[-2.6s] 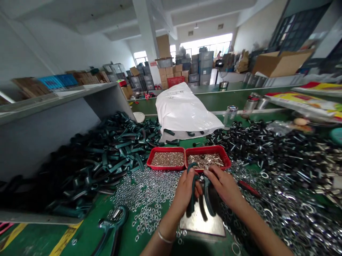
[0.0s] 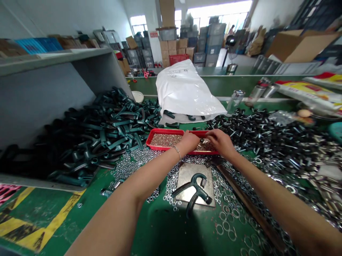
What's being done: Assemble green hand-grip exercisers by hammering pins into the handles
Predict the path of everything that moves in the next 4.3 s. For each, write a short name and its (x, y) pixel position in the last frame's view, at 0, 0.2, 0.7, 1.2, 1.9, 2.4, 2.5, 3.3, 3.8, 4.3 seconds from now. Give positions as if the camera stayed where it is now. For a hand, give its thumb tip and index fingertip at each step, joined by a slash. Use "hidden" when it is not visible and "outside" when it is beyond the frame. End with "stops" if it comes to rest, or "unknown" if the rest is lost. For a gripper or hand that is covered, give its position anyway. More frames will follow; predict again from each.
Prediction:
green hand-grip exerciser: (193, 190) (193, 190) (193, 190) (197, 193) (197, 185) (195, 183) (194, 183) (193, 186) (198, 186) (195, 186)
wooden-handled claw hammer: (243, 198) (243, 198) (243, 198) (243, 190) (243, 182) (232, 185) (230, 186) (252, 215) stops
red-handled screwdriver: (250, 177) (250, 177) (250, 177) (250, 177) (250, 177) (250, 177) (250, 177) (251, 178) (239, 161) (205, 164)
left hand: (196, 142)/(195, 143) (195, 142)/(195, 143) (194, 156)/(195, 154) (197, 183)/(196, 185) (196, 194)/(200, 184) (193, 189)/(195, 174) (192, 188)/(191, 167) (190, 183)/(188, 168) (197, 186)/(195, 175) (195, 186)/(192, 174)
right hand: (209, 139)/(207, 139) (210, 166)/(212, 169) (207, 175)/(208, 179) (206, 177)/(207, 179) (233, 180)/(234, 179) (224, 188)/(226, 190) (221, 188)/(223, 190) (250, 183)/(253, 183) (233, 163)/(236, 164) (202, 163)/(204, 164)

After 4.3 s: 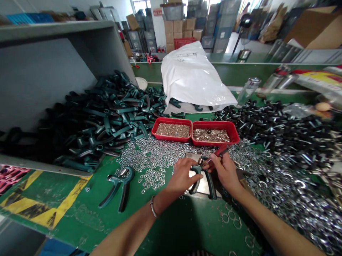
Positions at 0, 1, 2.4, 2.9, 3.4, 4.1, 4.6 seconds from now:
red-handled screwdriver: (215, 156) (246, 154) (260, 161) stops
left hand: (203, 177)/(199, 165) (196, 164)/(196, 154) (204, 166)/(201, 167) (200, 173)/(204, 169) (173, 132)/(173, 132) (171, 127)/(171, 128) (183, 152)/(183, 154)
right hand: (212, 155)/(213, 156) (243, 152)/(243, 158) (180, 132)/(180, 131) (180, 128)/(179, 127) (223, 158)/(225, 160) (206, 169)/(206, 171) (204, 173)/(201, 173)

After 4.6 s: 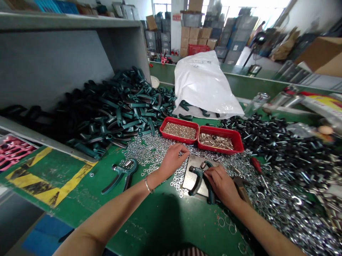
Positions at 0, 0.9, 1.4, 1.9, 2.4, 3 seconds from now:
wooden-handled claw hammer: (248, 204) (259, 218) (240, 205) (252, 214) (255, 208) (253, 208)
left hand: (189, 152)/(189, 154) (197, 163)/(196, 166) (203, 160)/(202, 164) (206, 161)/(204, 165) stops
right hand: (206, 175)/(203, 175) (243, 198)/(238, 202) (227, 190)/(228, 199) (240, 186)/(234, 192) (241, 185)/(240, 195) (243, 185)/(243, 198)

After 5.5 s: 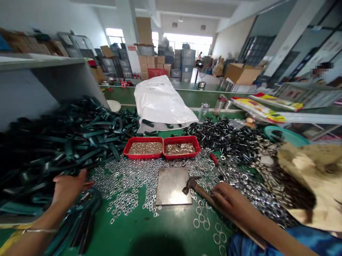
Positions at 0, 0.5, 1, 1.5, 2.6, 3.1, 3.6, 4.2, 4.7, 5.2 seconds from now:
wooden-handled claw hammer: (219, 208) (211, 205) stops
green grip handle: hidden hidden (136, 171) (141, 176) (163, 172) (163, 174) (164, 179) (167, 178) (175, 182) (171, 178)
small metal spring: hidden hidden hidden (174, 190) (172, 175) (173, 176) (182, 168) (183, 166) (184, 166) (179, 170)
right hand: (215, 191)/(214, 193) (254, 166)/(257, 171) unknown

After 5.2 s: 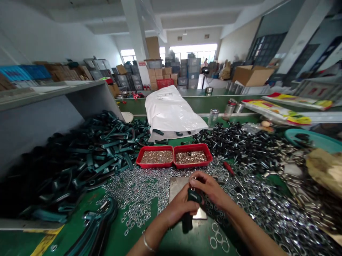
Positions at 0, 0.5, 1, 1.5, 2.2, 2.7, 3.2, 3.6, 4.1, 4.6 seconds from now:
green grip handle: (184, 189) (181, 185) (185, 182) (186, 179) (183, 184) (185, 186) (188, 189) (189, 185) (189, 190) (189, 191)
small metal spring: (192, 182) (177, 167) (179, 171) (181, 169) (177, 169) (178, 168) (184, 171) (187, 176) (184, 179) (184, 179)
black adjustment knob screw: hidden hidden hidden hidden hidden (208, 175) (194, 185) (195, 184) (195, 192) (197, 192)
right hand: (191, 182)/(191, 183) (224, 174)/(224, 177) (194, 174)/(193, 177) (190, 183)/(186, 174) (232, 153)/(229, 152) (212, 175)/(210, 170) (197, 188)/(195, 185) (195, 183)/(196, 197) (194, 195)/(196, 195) (194, 196)/(197, 201)

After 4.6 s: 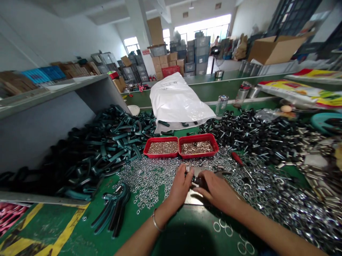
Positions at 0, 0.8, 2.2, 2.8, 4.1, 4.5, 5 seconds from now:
wooden-handled claw hammer: (239, 201) (239, 201) (241, 204) (245, 200) (234, 192) (227, 185) (227, 185)
green grip handle: (193, 181) (193, 182) (186, 181) (187, 182) (188, 183) (193, 189) (188, 190)
small metal spring: (188, 169) (187, 170) (196, 176) (196, 177) (197, 181) hidden hidden
left hand: (192, 171)/(194, 173) (191, 173)/(192, 172) (192, 147)/(192, 148) (181, 171)/(184, 172) (195, 194)/(187, 167) (200, 207)/(194, 179) (169, 128)/(171, 125)
right hand: (196, 185)/(199, 190) (196, 185)/(197, 191) (237, 202)/(235, 197) (230, 186)/(236, 194) (218, 180)/(212, 168) (200, 188)/(196, 185) (200, 187)/(195, 183)

